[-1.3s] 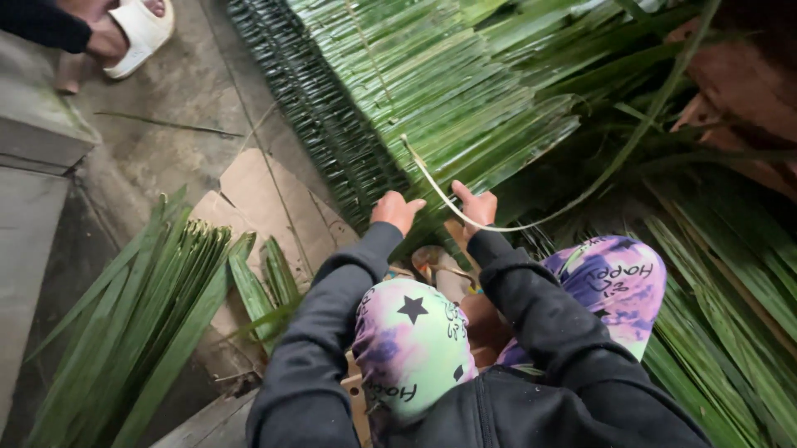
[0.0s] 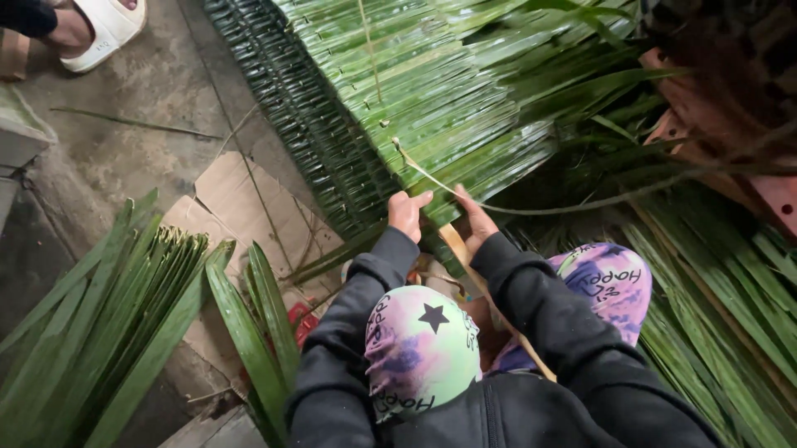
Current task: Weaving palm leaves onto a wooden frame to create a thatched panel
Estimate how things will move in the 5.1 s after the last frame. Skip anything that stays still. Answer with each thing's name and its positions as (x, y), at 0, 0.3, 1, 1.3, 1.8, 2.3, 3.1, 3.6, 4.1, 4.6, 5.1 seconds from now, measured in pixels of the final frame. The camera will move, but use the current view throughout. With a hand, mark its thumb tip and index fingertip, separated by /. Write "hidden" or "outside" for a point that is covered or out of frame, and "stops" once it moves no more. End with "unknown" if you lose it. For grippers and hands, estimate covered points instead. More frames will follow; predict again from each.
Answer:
long green palm leaf: (492, 184) (522, 157) (499, 168) (493, 168) (493, 167) (504, 200) (505, 190) (500, 184) (497, 164) stops
left hand: (433, 190)/(418, 190) (429, 192)/(419, 189) (432, 194)/(418, 196) (433, 192)/(419, 194) (431, 192)/(417, 193) (411, 178)/(413, 183) (412, 171)/(410, 177) (412, 172)/(408, 178) (413, 174)/(411, 174) (427, 187)/(413, 180) (428, 186)/(414, 180)
right hand: (451, 177)/(455, 191) (519, 145)/(528, 155) (492, 139)/(495, 157) (494, 146)/(493, 159) (488, 146)/(501, 155) (513, 176)/(522, 191) (520, 167)/(524, 176) (511, 157)/(518, 167) (501, 149)/(510, 158) (490, 146)/(501, 157) (488, 145)/(506, 164)

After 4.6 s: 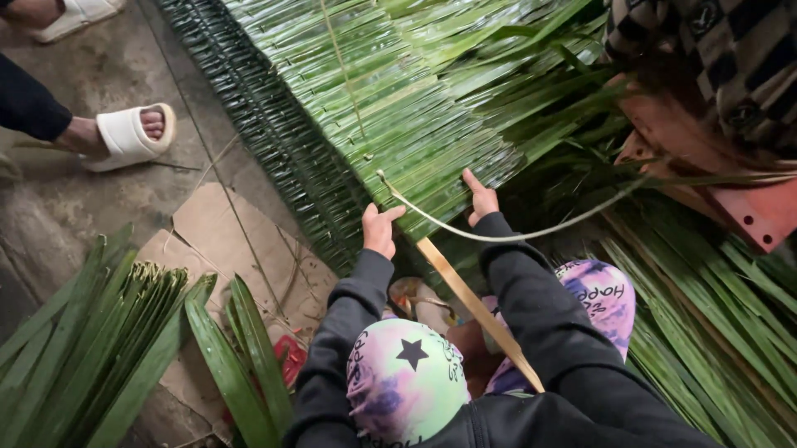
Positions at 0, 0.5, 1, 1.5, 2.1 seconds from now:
right hand: (463, 166)/(475, 175) (462, 165)/(480, 182) (447, 159)/(463, 180) (418, 190)/(433, 202) (411, 194)/(425, 204)

